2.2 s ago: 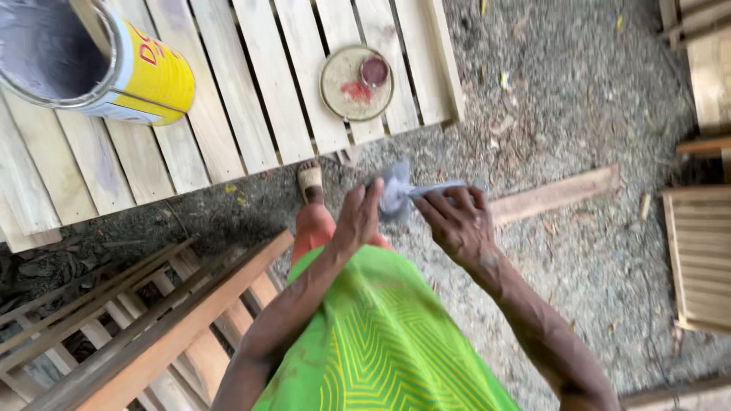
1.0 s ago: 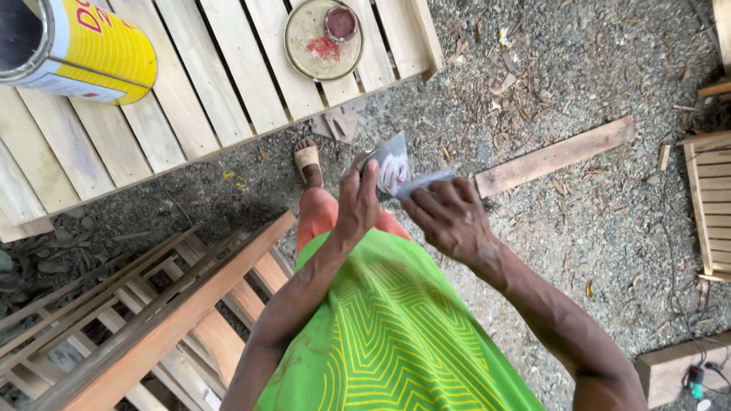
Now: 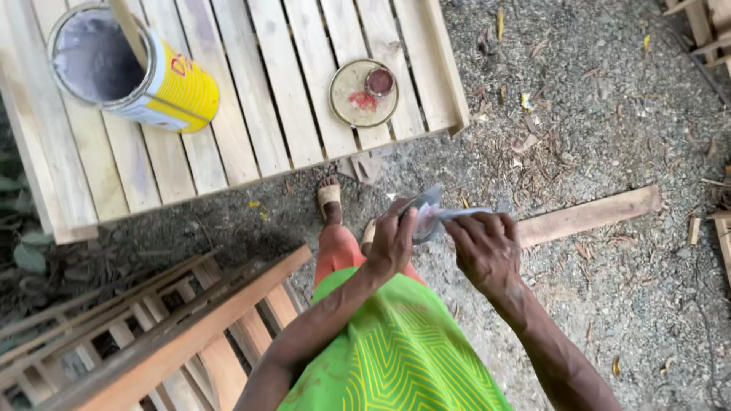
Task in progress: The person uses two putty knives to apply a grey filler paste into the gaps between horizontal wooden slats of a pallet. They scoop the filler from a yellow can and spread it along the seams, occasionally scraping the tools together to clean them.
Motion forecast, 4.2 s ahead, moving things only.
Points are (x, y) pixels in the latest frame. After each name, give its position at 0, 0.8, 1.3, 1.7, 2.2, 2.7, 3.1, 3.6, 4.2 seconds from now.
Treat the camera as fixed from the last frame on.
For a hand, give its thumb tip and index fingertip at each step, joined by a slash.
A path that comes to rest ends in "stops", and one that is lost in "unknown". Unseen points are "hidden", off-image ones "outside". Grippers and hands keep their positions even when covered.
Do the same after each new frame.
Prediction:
wide metal putty blade with filler blob: (421, 213) (426, 205) (421, 200) (425, 211) (427, 211) (420, 195) (423, 201) (426, 200) (417, 187)
flat metal putty scraper: (463, 213) (450, 216) (445, 219) (462, 207) (462, 210) (457, 192) (467, 196) (469, 193) (455, 197)
left hand: (410, 203)/(415, 192) (409, 208)/(421, 203) (406, 206)/(415, 201) (409, 203)/(420, 200) (407, 202)/(418, 197) (402, 196)/(411, 188) (405, 194)/(411, 183) (407, 199)/(413, 190) (400, 192)/(411, 181)
right hand: (451, 237)/(439, 222) (453, 233)/(439, 223) (451, 239)/(437, 226) (455, 232)/(441, 223) (457, 233)/(439, 222) (455, 222)/(437, 215) stops

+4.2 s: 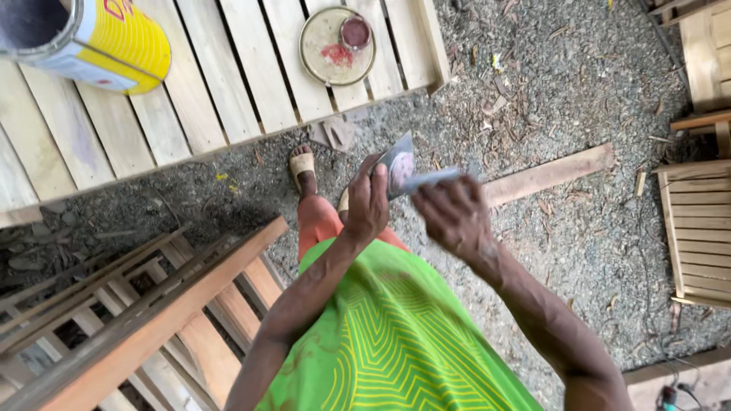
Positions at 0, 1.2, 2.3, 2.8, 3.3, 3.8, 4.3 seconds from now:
wide metal putty blade with filler blob: (396, 167) (409, 178) (459, 221) (449, 210) (449, 207) (441, 188) (458, 205)
flat metal putty scraper: (434, 178) (443, 185) (520, 252) (525, 221) (523, 234) (495, 254) (477, 235)
left hand: (379, 171)/(390, 160) (379, 165)/(399, 165) (443, 178)/(469, 192) (421, 197)/(427, 175) (420, 179)/(437, 193) (406, 170)/(427, 179) (439, 195)/(448, 202)
right hand: (435, 202)/(416, 192) (441, 212)/(444, 200) (530, 232)/(534, 231) (542, 232)/(556, 228) (532, 251)/(542, 242) (506, 261)/(516, 249) (486, 234)/(495, 216)

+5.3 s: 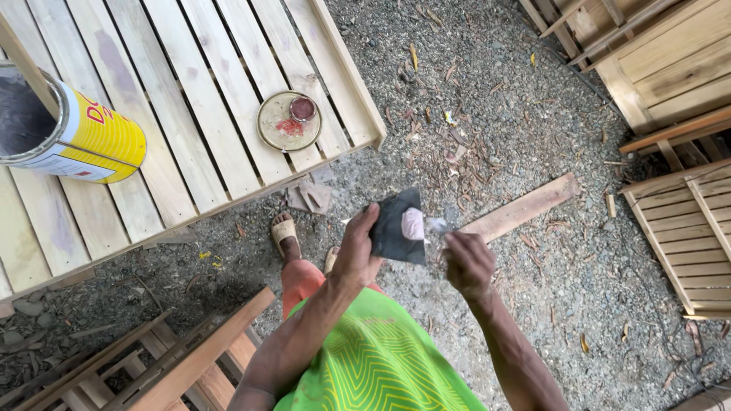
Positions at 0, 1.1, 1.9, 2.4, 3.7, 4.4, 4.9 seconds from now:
wide metal putty blade with filler blob: (397, 227) (306, 209) (325, 177) (285, 170) (280, 182) (277, 190) (255, 194)
flat metal putty scraper: (443, 232) (403, 234) (350, 191) (406, 161) (402, 167) (412, 189) (395, 152)
left hand: (372, 208)/(392, 208) (278, 194)/(293, 194) (309, 155)/(315, 172) (259, 156)/(278, 156) (254, 169)/(269, 169) (251, 176)/(267, 177) (225, 185)/(243, 182)
right hand: (453, 242)/(451, 234) (404, 230)/(409, 220) (358, 223)/(337, 206) (407, 173)/(403, 162) (390, 180)/(382, 165) (409, 186)/(407, 177) (396, 150)/(392, 146)

